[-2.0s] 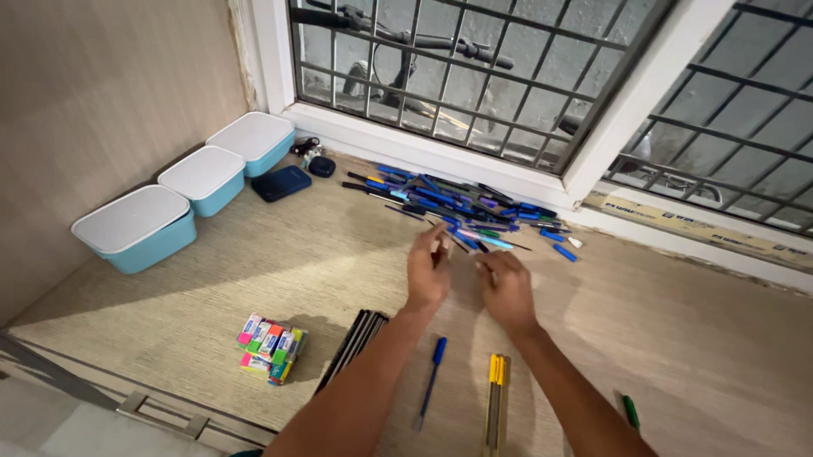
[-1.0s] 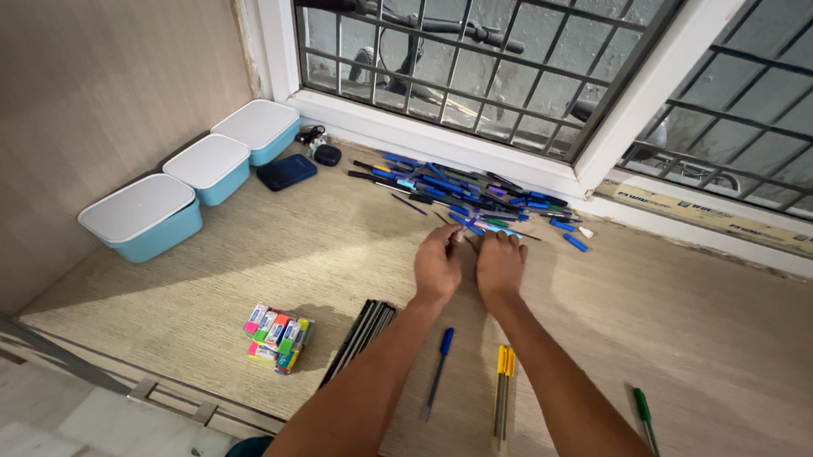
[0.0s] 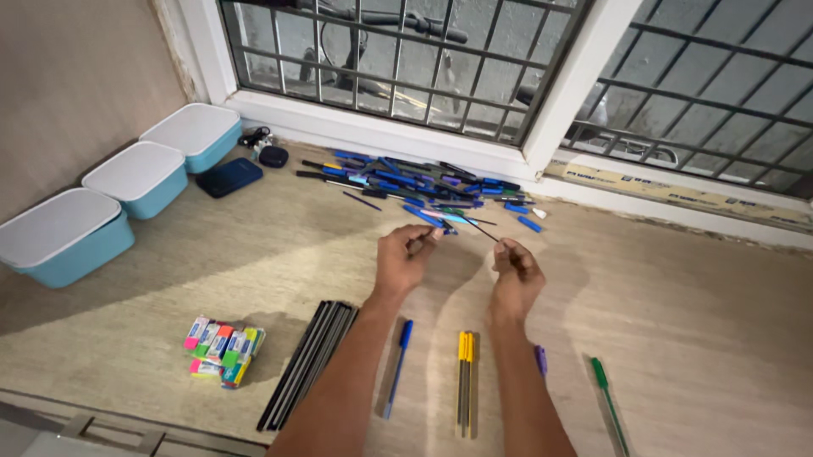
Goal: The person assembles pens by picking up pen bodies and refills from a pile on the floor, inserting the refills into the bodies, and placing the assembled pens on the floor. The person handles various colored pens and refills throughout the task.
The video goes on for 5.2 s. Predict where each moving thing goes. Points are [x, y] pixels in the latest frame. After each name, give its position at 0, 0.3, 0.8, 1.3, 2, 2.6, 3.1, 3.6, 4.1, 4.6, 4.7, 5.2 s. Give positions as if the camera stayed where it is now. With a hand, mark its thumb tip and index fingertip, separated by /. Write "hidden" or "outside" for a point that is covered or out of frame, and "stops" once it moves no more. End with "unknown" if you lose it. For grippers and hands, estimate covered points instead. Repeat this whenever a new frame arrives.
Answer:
clear pen body with blue-purple ends: [426, 236] [423, 230] [418, 229] [423, 227] [421, 227] [427, 227] [435, 231] [418, 220] [418, 216] [434, 228] [437, 231] [440, 231]
thin dark pen refill: [483, 231] [489, 231] [486, 233] [478, 235] [480, 235] [468, 236] [461, 242] [464, 235] [501, 200] [445, 233] [458, 221] [535, 236]
left hand: [438, 233]/[435, 230] [431, 231]/[431, 224] [424, 236]/[434, 225] [427, 235]/[438, 223] [423, 239]/[436, 226] [430, 243]/[448, 228] [441, 244]/[455, 234] [419, 231]/[434, 219] [420, 220]/[422, 205] [440, 227]/[439, 213] [443, 231]/[443, 214] [445, 233]/[452, 220]
right hand: [501, 248]/[505, 242] [507, 245]/[505, 247] [515, 241]/[509, 243] [509, 240]/[504, 243] [512, 240]/[506, 244] [490, 241]/[489, 240] [468, 253]/[461, 233] [484, 247]/[482, 242] [512, 241]/[512, 236] [449, 260]/[442, 248] [449, 270]/[439, 251] [494, 234]/[493, 229]

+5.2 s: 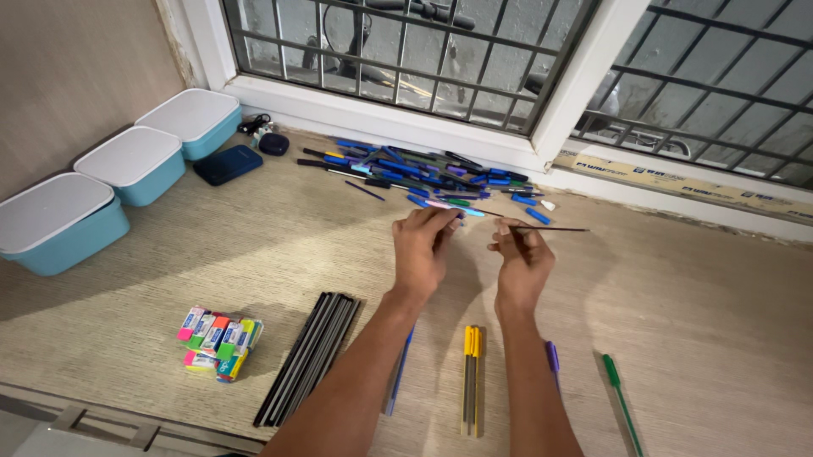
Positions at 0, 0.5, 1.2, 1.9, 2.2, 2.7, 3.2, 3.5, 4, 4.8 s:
clear pen body with blue-purple ends: [446, 222] [447, 223] [448, 225] [437, 218] [420, 211] [408, 211] [404, 212] [410, 214] [407, 181] [424, 178]
thin dark pen refill: [546, 228] [530, 232] [521, 232] hidden hidden hidden hidden hidden hidden hidden
left hand: [451, 224]/[459, 211] [450, 233]/[465, 220] [452, 235]/[465, 223] [440, 217]/[445, 203] [426, 206]/[426, 196] [416, 209]/[411, 201] [410, 209]/[407, 204] [414, 204]/[414, 203] [411, 170]/[413, 169] [423, 167]/[434, 169]
right hand: [503, 226]/[501, 221] [488, 230]/[487, 222] [477, 231]/[478, 225] [479, 229]/[480, 223] [504, 235]/[504, 239] [498, 246]/[497, 251] [495, 249]/[496, 248] [479, 234]/[481, 225] [486, 195]/[485, 187] [477, 179]/[474, 178]

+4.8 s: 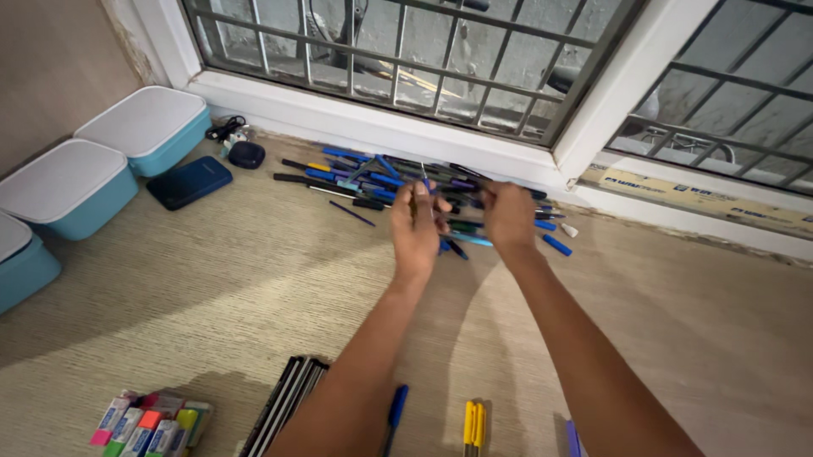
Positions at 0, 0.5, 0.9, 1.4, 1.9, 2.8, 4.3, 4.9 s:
clear pen body with blue-purple ends: [423, 198] [479, 235] [475, 245] [478, 252] [486, 258] [490, 262] stops
small pen tip cone: hidden [536, 249] [544, 251] [523, 256] [514, 260] [515, 263] stops
left hand: [421, 185]/[435, 186] [490, 236]/[490, 231] [487, 251]/[499, 237] [485, 256]/[498, 250] [490, 263]/[500, 257] [494, 270]/[501, 258] [502, 271]/[507, 261] [500, 275]/[506, 260]
right hand: [487, 194]/[483, 193] [545, 254]/[537, 247] [553, 255]/[546, 249] [530, 262]/[529, 254] [523, 267]/[521, 258] [528, 262]/[515, 259] [522, 263]/[515, 266] [522, 268]/[514, 277]

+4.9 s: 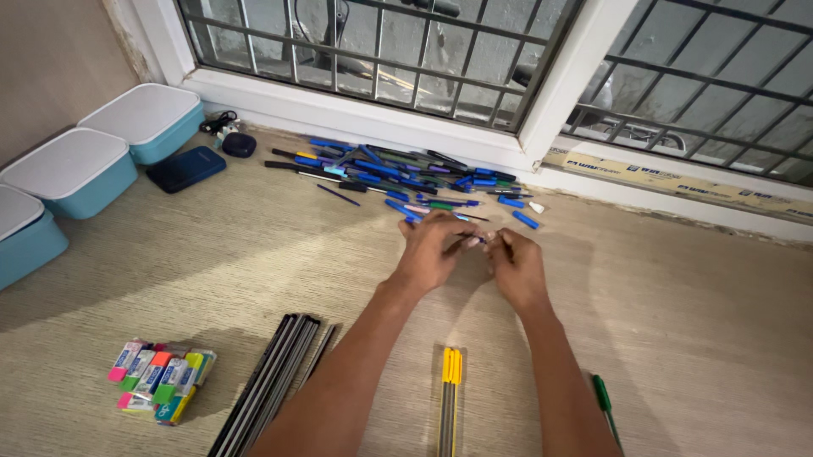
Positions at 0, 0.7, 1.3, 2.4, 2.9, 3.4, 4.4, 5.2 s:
clear pen body with blue-purple ends: [467, 236] [468, 229] [466, 231] [405, 197] [368, 195] [377, 197] [367, 189] [327, 188]
left hand: [472, 246]/[477, 233] [466, 229]/[469, 221] [465, 237]/[470, 230] [415, 185]/[414, 183] [374, 180]/[379, 174] [382, 185]/[385, 178] [370, 174]/[380, 168] [328, 185]/[336, 175]
right hand: [492, 240]/[485, 249] [501, 243]/[493, 237] [496, 235]/[491, 240] [536, 223]/[520, 239] [558, 218]/[544, 234] [595, 223]/[584, 236] [505, 211]/[502, 209] [415, 183]/[405, 166]

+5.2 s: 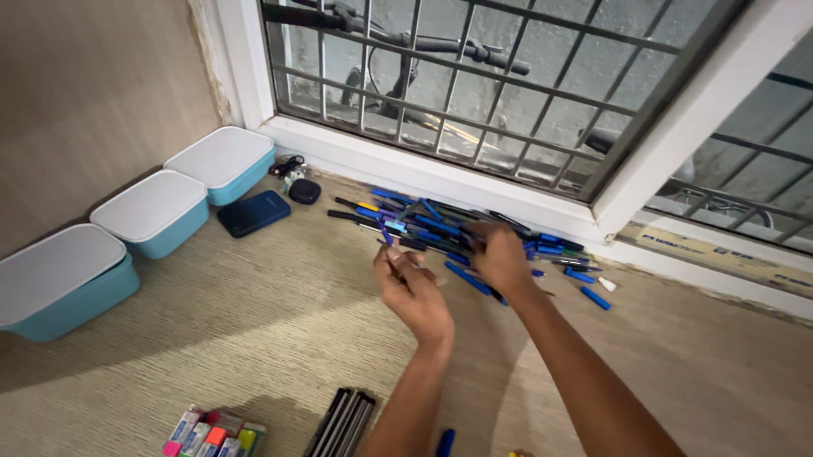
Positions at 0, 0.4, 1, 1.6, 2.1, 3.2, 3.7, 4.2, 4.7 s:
clear pen body with blue-purple ends: [393, 254] [395, 254] [424, 245] [488, 272] [509, 274] [562, 331] [608, 414] outside outside
purple pen cap: hidden hidden hidden [526, 256] [633, 321] outside outside outside outside
left hand: [395, 252]/[402, 239] [395, 251]/[402, 238] [430, 244]/[433, 236] [499, 269]/[499, 258] [512, 277]/[509, 266] [565, 317]/[583, 300] [597, 391]/[612, 376] [615, 420]/[628, 402] [686, 445]/[673, 434]
right hand: [477, 245]/[467, 226] [493, 240]/[479, 228] [462, 221]/[449, 216] [539, 262]/[533, 246] [645, 323]/[634, 312] [711, 450]/[702, 444] outside/[704, 439] outside/[687, 437] [715, 451]/[701, 427]

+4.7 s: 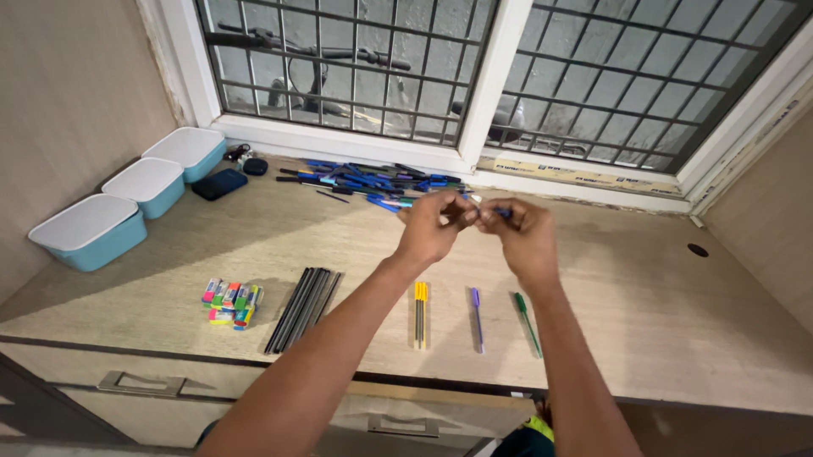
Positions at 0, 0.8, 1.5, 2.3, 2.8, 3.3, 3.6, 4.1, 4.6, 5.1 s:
clear pen body with blue-purple ends: [480, 212] [572, 313] [576, 342] [581, 325] [581, 325] [581, 325] [581, 325] [581, 325] [581, 325] hidden
purple pen cap: [500, 212] [570, 277] [570, 312] [572, 304] stops
left hand: [477, 213]/[471, 211] [572, 300]/[559, 283] [561, 313]/[558, 301] [535, 254]/[537, 256] [445, 209]/[439, 215] [384, 210]/[385, 209] [382, 193]/[382, 193] [383, 192]/[382, 189] [379, 200]/[375, 186] [382, 202]/[380, 195]
right hand: [487, 211]/[483, 205] [579, 290]/[567, 271] [581, 314]/[574, 295] [547, 249]/[544, 249] [461, 216]/[456, 212] [438, 220]/[435, 215] [433, 210]/[432, 205] [412, 213]/[413, 207] [419, 208]/[419, 202] [419, 206]/[419, 200]

